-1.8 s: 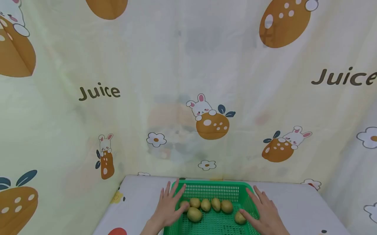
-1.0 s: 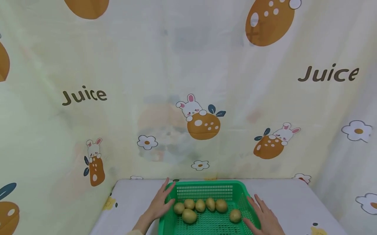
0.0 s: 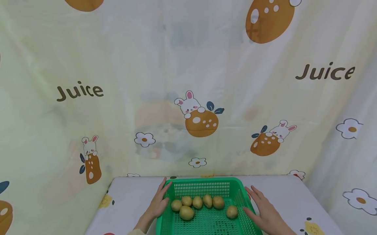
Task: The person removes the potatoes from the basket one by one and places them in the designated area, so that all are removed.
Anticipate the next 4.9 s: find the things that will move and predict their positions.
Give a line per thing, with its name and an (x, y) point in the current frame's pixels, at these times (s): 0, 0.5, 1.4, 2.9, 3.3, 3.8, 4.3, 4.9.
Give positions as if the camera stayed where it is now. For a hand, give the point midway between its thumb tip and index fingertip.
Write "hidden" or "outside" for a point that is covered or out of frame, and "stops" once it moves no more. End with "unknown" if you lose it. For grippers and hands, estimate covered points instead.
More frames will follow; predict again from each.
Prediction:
yellow potato: (219, 202) (219, 202) (218, 202) (220, 199) (222, 191) (236, 180) (256, 187) (261, 200)
right hand: (247, 195) (228, 180) (219, 190) (225, 191) (227, 185) (241, 175) (261, 182) (265, 193)

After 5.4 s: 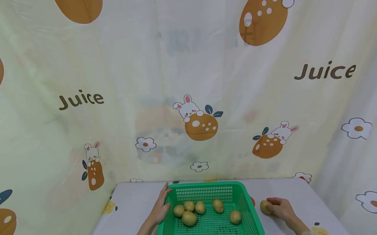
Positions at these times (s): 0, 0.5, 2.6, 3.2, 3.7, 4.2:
yellow potato: (236, 217) (236, 217) hidden (231, 222) (228, 209) (230, 191)

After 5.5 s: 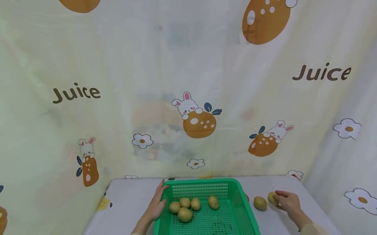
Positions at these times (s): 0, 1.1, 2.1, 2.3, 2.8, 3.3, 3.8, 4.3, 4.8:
yellow potato: (274, 198) (273, 206) stops
yellow potato: (213, 202) (213, 202) (213, 202) (213, 202) (213, 202) (212, 202) (210, 202) (210, 198) (214, 193)
right hand: (277, 191) (280, 195) (237, 170) (230, 175) (221, 188) (217, 194) (216, 196) (215, 192) (219, 187)

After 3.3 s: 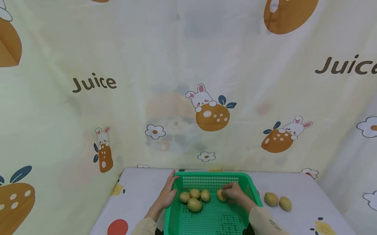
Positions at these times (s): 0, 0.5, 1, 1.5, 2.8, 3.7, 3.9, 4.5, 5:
yellow potato: (221, 195) (220, 195) (220, 191) (224, 187) (280, 186) (296, 200) (297, 203) (297, 207) (299, 209)
right hand: (227, 188) (226, 190) (225, 186) (230, 182) (285, 181) (300, 195) (300, 199) (300, 202) (296, 188)

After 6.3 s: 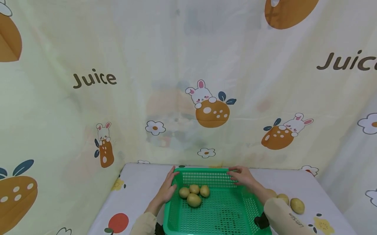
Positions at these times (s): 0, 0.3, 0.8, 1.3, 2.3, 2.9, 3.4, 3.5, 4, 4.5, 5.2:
yellow potato: (204, 191) (204, 191) (205, 191) (205, 191) (209, 185) (228, 169) (260, 171) (269, 174) (298, 188) (308, 197) (312, 206)
right hand: (233, 169) (222, 176) (212, 183) (211, 186) (216, 180) (234, 165) (266, 167) (274, 169) (302, 183) (312, 192) (315, 200)

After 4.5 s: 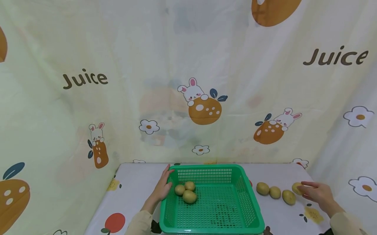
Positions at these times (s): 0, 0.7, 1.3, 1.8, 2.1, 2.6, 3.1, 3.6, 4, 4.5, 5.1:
yellow potato: (298, 189) (302, 197) (301, 200) stops
yellow potato: (190, 186) (190, 186) (190, 186) (190, 186) (190, 186) (190, 186) (190, 186) (190, 186) (190, 186) (190, 187) (200, 179)
right hand: (302, 184) (305, 192) (306, 196) (294, 177) (272, 166) (237, 159) (210, 169) (195, 178) (196, 182) (196, 182) (206, 173)

